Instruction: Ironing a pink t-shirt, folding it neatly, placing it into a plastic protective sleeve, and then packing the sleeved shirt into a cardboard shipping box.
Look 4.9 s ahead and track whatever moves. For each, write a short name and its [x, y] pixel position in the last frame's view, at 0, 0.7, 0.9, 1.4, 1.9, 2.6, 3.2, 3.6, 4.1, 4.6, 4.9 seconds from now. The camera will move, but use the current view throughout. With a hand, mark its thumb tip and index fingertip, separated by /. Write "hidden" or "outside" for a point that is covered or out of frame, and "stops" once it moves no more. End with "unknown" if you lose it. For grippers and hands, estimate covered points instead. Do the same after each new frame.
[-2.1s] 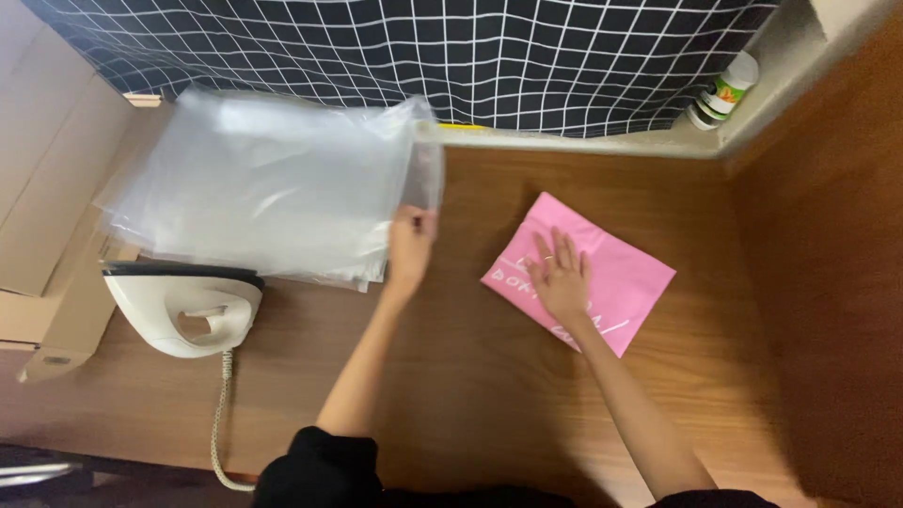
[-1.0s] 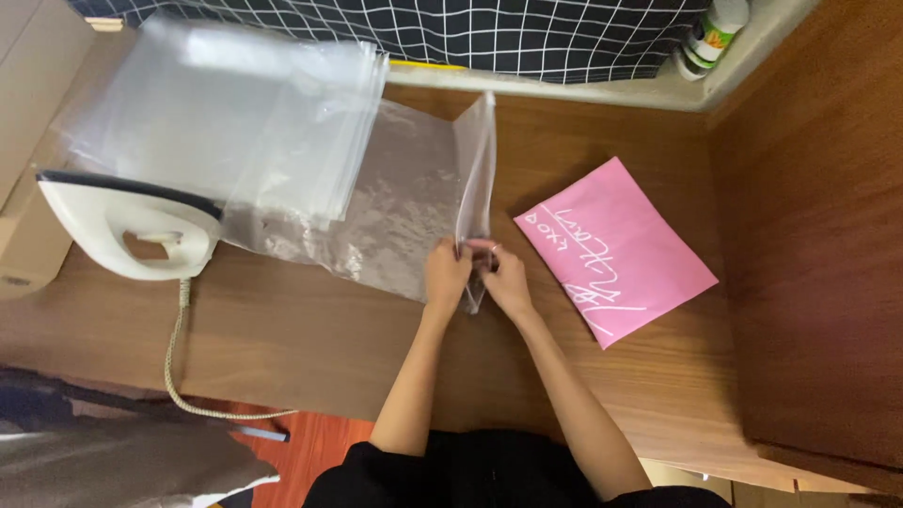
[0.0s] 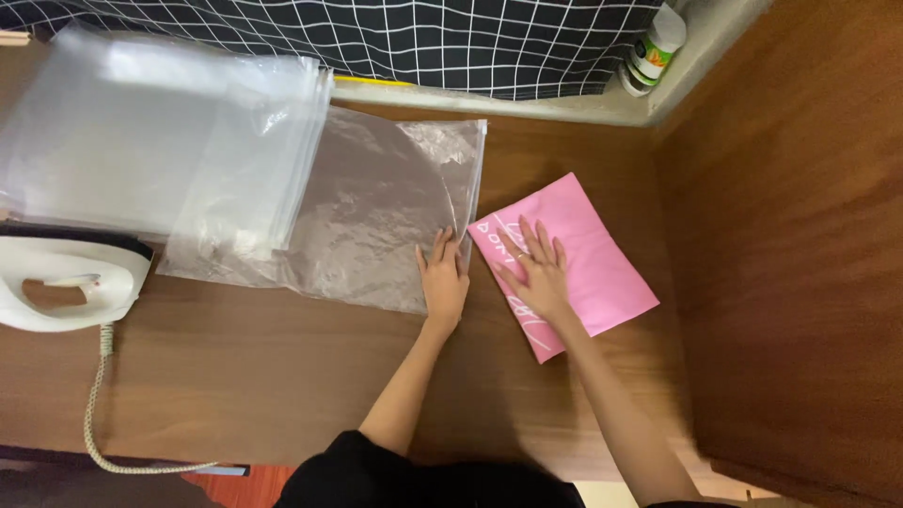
folded pink t-shirt: [563, 267] [519, 206] [517, 211] [517, 211] [506, 211] [507, 211] [499, 292] [487, 342] [459, 317] [417, 243] [419, 237]
clear plastic zip bag: [327, 206] [327, 206] [327, 206] [327, 218] [322, 219] [337, 236] [390, 209] [399, 243] [401, 228] [414, 210] [415, 211]
left hand: [457, 260]/[460, 244] [462, 265]/[465, 251] [456, 277]/[453, 259] [475, 306]/[469, 290] [468, 279]/[471, 254] [500, 202]/[479, 168] [517, 258]/[520, 244] [520, 327]/[529, 313] [486, 293]/[479, 265] [437, 211]/[423, 185] [450, 233]/[436, 207]
right hand: [496, 267]/[497, 233] [523, 233]/[539, 213] [560, 277]/[596, 276] [488, 263]/[490, 267] [530, 253]/[535, 268] [557, 235]/[579, 231] [559, 253]/[570, 221] [543, 262]/[551, 256] [541, 255]/[541, 257] stops

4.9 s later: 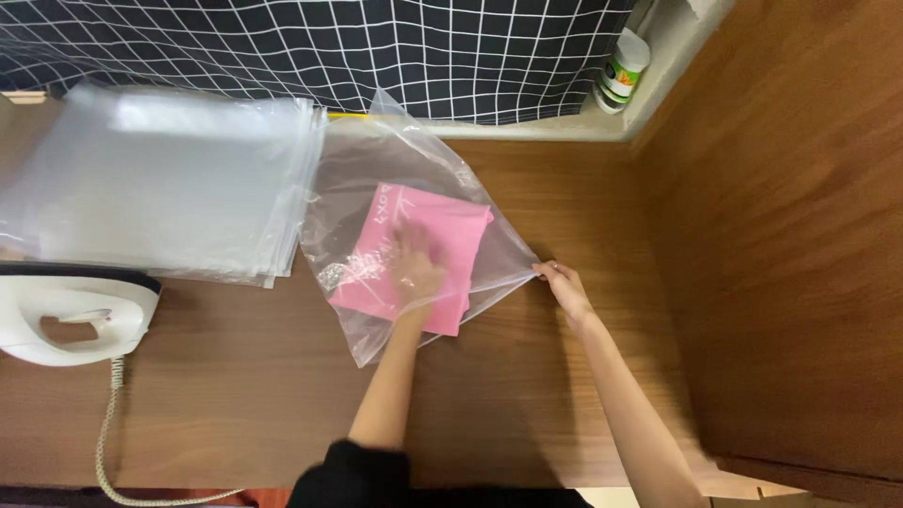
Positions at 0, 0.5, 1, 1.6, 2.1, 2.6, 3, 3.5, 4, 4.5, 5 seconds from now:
folded pink t-shirt: [413, 257] [419, 236] [434, 224] [419, 191] [433, 193] [433, 193] [433, 193] [433, 193] [440, 212] stops
clear plastic zip bag: [406, 230] [416, 231] [440, 233] [450, 245] [449, 257] [430, 273] [434, 288] [464, 298] [461, 296] [464, 284] [462, 275]
left hand: [441, 250]/[426, 226] [435, 263]/[438, 233] [465, 271]/[481, 250] [487, 246]/[476, 221] [492, 266]/[488, 246] [474, 425]/[498, 448] [521, 438]/[516, 448] [342, 395]/[354, 406] [332, 362]/[353, 371] [371, 278]/[377, 281] [368, 254]/[364, 258]
right hand: [532, 265]/[534, 270] [538, 272]/[542, 279] [559, 306]/[564, 312] [562, 323]/[560, 320] [552, 366]/[553, 370] [518, 413]/[511, 413] [520, 430]/[513, 443] [586, 418]/[581, 427] [577, 386]/[560, 384] [549, 288]/[534, 291] [550, 260]/[554, 261]

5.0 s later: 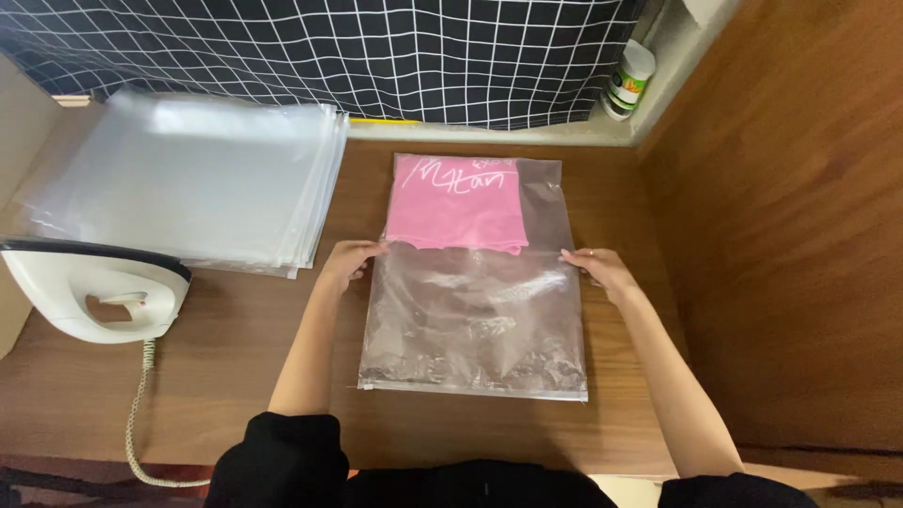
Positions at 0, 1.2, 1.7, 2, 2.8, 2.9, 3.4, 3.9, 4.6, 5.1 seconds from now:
folded pink t-shirt: [456, 203] [453, 235] [452, 251] [453, 234] [451, 265] [448, 262] [452, 267] [452, 267] [452, 267] [455, 281]
clear plastic zip bag: [476, 268] [480, 245] [476, 257] [475, 242] [474, 270] [469, 269] [471, 273] [471, 273] [471, 273] [474, 284]
left hand: [388, 245]/[383, 249] [353, 248]/[356, 269] [402, 229]/[404, 244] [392, 236]/[388, 231] [379, 238]/[381, 237] [374, 241]/[374, 234] [458, 263]/[456, 238] [458, 264]/[455, 240] [379, 247]/[368, 256] [379, 269]/[380, 258]
right hand: [561, 254]/[564, 256] [588, 250]/[586, 271] [549, 245]/[553, 255] [560, 242]/[565, 222] [542, 235]/[550, 221] [547, 239]/[559, 218] [460, 259]/[469, 241] [459, 259]/[464, 232] [556, 259]/[567, 262] [559, 277]/[561, 272]

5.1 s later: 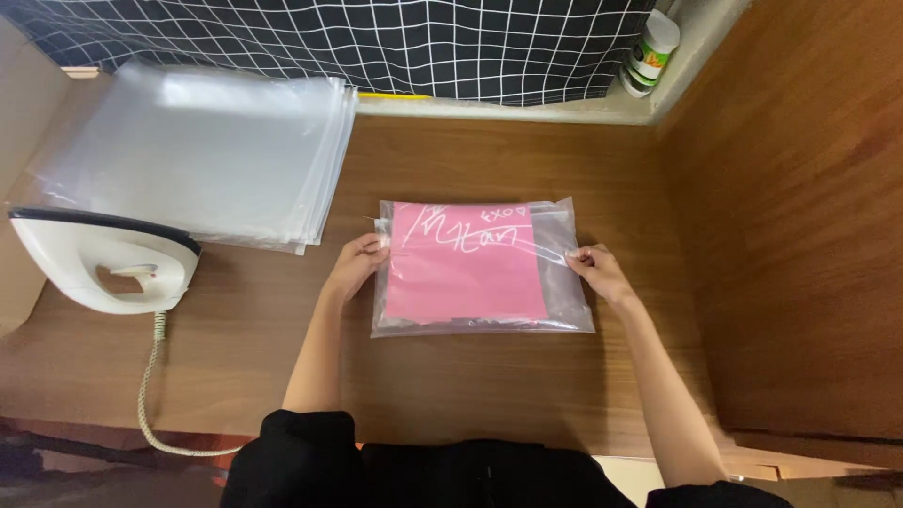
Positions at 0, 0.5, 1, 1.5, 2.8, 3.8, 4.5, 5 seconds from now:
folded pink t-shirt: [463, 262] [463, 269] [469, 281] [467, 285] [338, 271] stops
clear plastic zip bag: [481, 267] [480, 273] [484, 281] [480, 287] [359, 339] stops
left hand: [386, 249]/[387, 239] [385, 232]/[387, 237] [391, 225]/[389, 240] [387, 259]/[387, 264] [360, 250]/[367, 249] outside outside outside
right hand: [568, 260]/[570, 256] [563, 240]/[564, 246] [565, 232]/[566, 242] [572, 272]/[569, 264] [546, 391]/[526, 402] outside outside outside

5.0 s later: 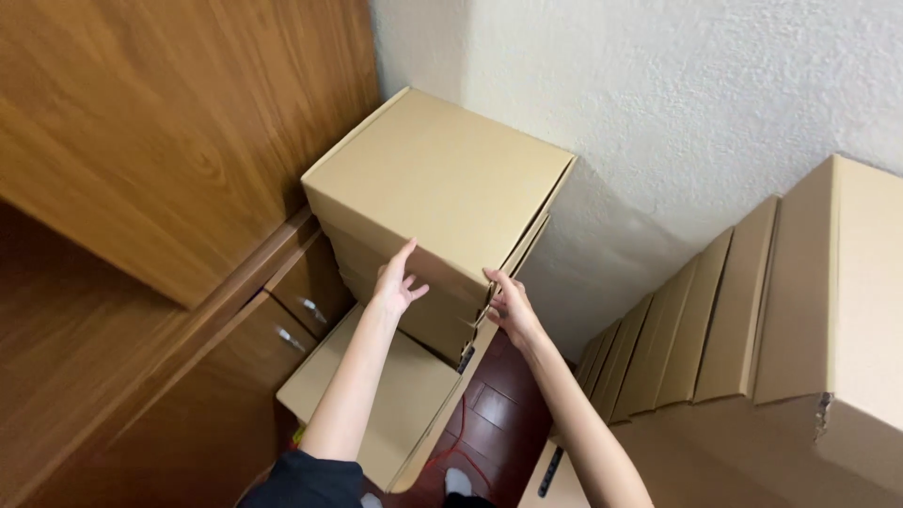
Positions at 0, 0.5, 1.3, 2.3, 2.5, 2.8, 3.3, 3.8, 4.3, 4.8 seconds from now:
cardboard shipping box: [439, 195] [393, 231] outside outside outside outside outside outside outside outside
left hand: [419, 237]/[390, 263] [188, 375]/[240, 362] outside outside outside outside outside outside outside outside
right hand: [485, 270]/[506, 282] [509, 373]/[507, 337] outside [9, 320]/[91, 313] [29, 328]/[114, 314] [44, 279]/[97, 301] [65, 282]/[97, 308] [71, 307]/[117, 318] outside outside

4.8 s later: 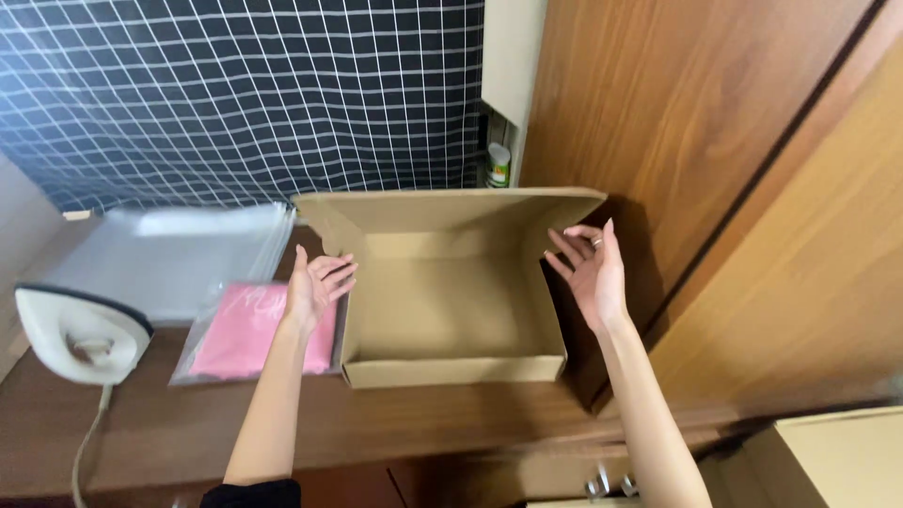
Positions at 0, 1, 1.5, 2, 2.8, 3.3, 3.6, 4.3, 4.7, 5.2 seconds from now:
folded pink t-shirt: [262, 332] [262, 332] [262, 332] [262, 332] [275, 333] [242, 287] [335, 270] [451, 310] [434, 309] [376, 298]
clear plastic zip bag: [262, 333] [262, 333] [262, 333] [262, 333] [271, 333] [238, 286] [333, 267] [455, 309] [435, 309] [378, 296]
cardboard shipping box: [449, 296] [453, 305] [453, 305] [453, 305] [453, 305] [453, 305] [453, 305] [453, 305] [451, 315] [385, 302]
left hand: [299, 247]/[342, 264] [359, 240]/[361, 242] [373, 317]/[373, 310] [255, 325]/[259, 319] [200, 302]/[192, 317] [170, 264]/[190, 276] [266, 240]/[280, 253] [392, 275]/[382, 276] [364, 317]/[368, 308] [300, 301]/[306, 293]
right hand: [609, 220]/[575, 236] [528, 229]/[520, 229] [510, 333]/[505, 331] [382, 300]/[378, 301] [347, 330]/[372, 333] [279, 270]/[314, 275] [377, 245]/[390, 247] [514, 294]/[527, 278] [467, 338]/[473, 306] [405, 317]/[422, 292]

